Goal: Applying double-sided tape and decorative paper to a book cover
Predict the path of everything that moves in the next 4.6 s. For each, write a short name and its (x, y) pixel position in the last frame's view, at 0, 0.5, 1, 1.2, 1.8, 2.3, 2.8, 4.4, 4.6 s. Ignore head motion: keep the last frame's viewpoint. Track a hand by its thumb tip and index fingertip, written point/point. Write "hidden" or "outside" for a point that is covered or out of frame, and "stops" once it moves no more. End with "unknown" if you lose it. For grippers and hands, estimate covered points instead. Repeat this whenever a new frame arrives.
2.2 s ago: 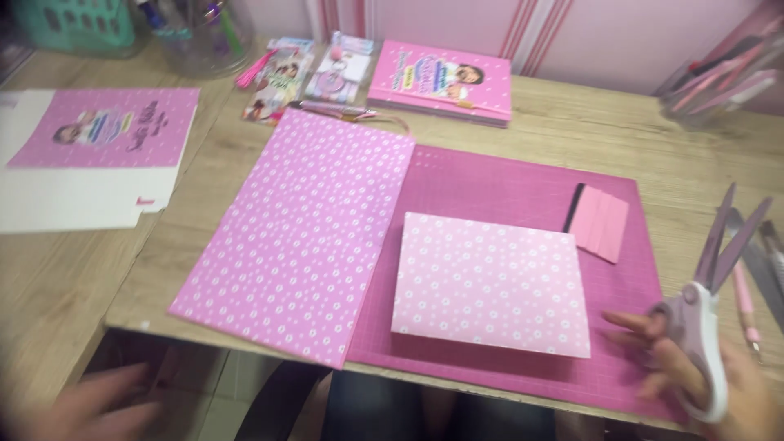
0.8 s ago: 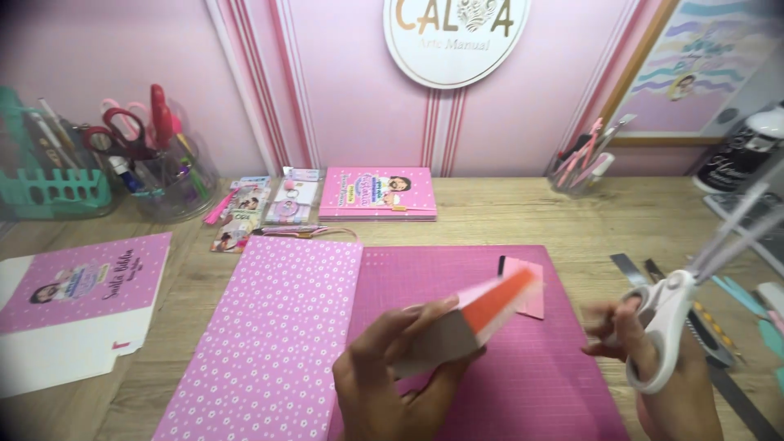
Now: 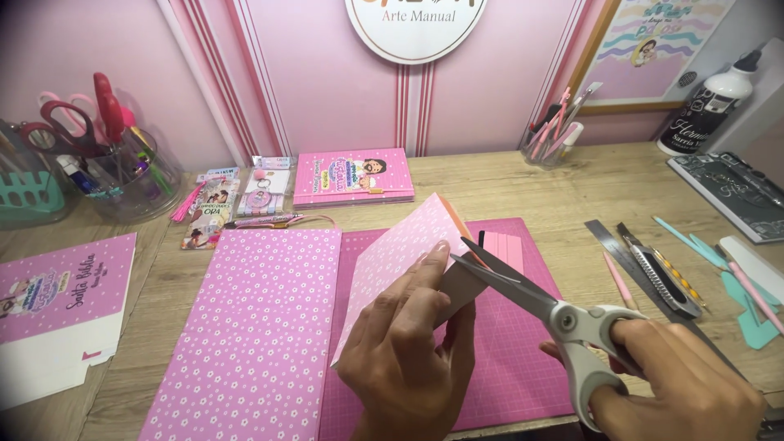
light pink floral book with red-taped spine: (416, 269) (410, 274) (415, 273) (414, 273) (416, 276) (449, 282) (468, 317) (366, 304) (394, 329)
white and grey scissors: (567, 322) (568, 320) (600, 319) (579, 327) (578, 323) (644, 304) (632, 321) (617, 305) (617, 305)
left hand: (469, 283)/(442, 305) (466, 281)/(437, 312) (474, 287)/(444, 313) (469, 285)/(447, 308) (475, 290)/(447, 313) (436, 321)/(351, 310) (401, 351)/(319, 326) (380, 384)/(388, 357) (385, 388)/(411, 358)
right hand: (580, 324)/(607, 360) (595, 329)/(602, 352) (585, 337)/(616, 344) (586, 341)/(599, 343) (594, 329)/(597, 340) (634, 360)/(670, 343) (648, 363)/(657, 327) (597, 267)/(614, 263) (514, 272)/(514, 243)

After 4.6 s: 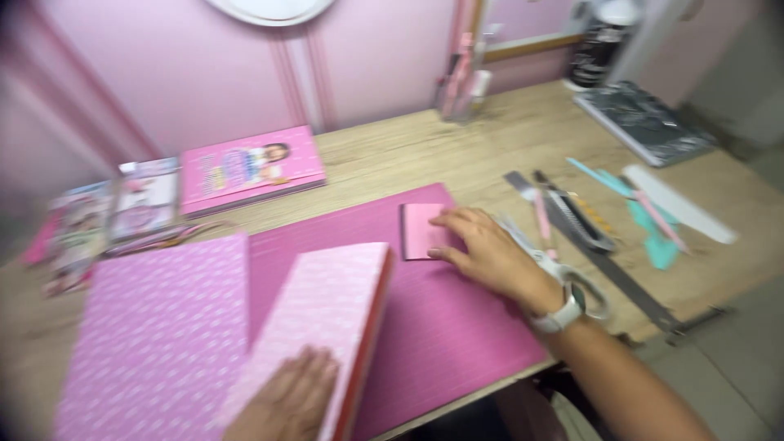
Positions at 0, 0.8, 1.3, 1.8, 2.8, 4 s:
light pink floral book with red-taped spine: (321, 337) (302, 352) (302, 343) (305, 340) (316, 347) (331, 366)
pink squeegee with black felt edge: (423, 230) (423, 230) (423, 230) (423, 230) (423, 230) (455, 366)
left hand: (314, 411)/(335, 372) (323, 422)/(322, 378) outside/(324, 378) (335, 430)/(329, 378) outside/(336, 383) outside/(372, 395)
right hand: (433, 252)/(431, 220) (356, 384)/(363, 374) outside/(348, 440) outside/(337, 428) (366, 358)/(377, 348) (467, 362)/(461, 364)

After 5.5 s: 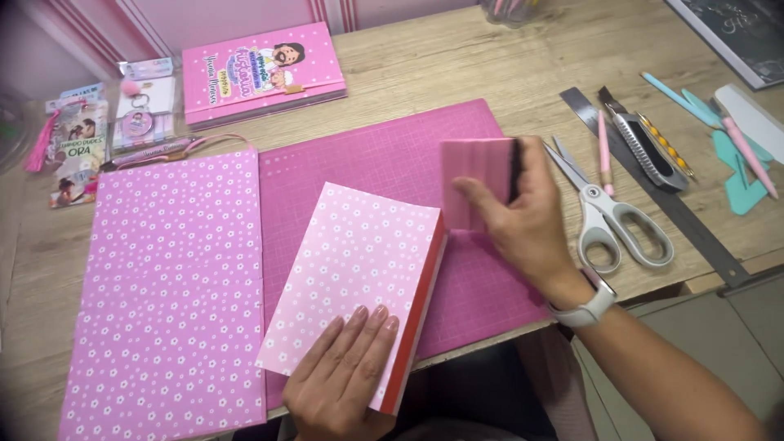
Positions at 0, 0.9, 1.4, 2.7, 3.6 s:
light pink floral book with red-taped spine: (358, 288) (354, 290) (351, 292) (348, 295) (367, 307)
pink squeegee with black felt edge: (479, 181) (459, 181) (455, 220) (437, 287) (535, 165)
left hand: (370, 402)/(394, 325) (385, 368)/(398, 324) (401, 362)/(399, 326) (371, 386)/(396, 333) (389, 398)/(421, 345)
right hand: (463, 183)/(486, 167) (446, 181)/(470, 167) (441, 227)/(464, 211) (422, 298)/(437, 265) (518, 161)/(535, 114)

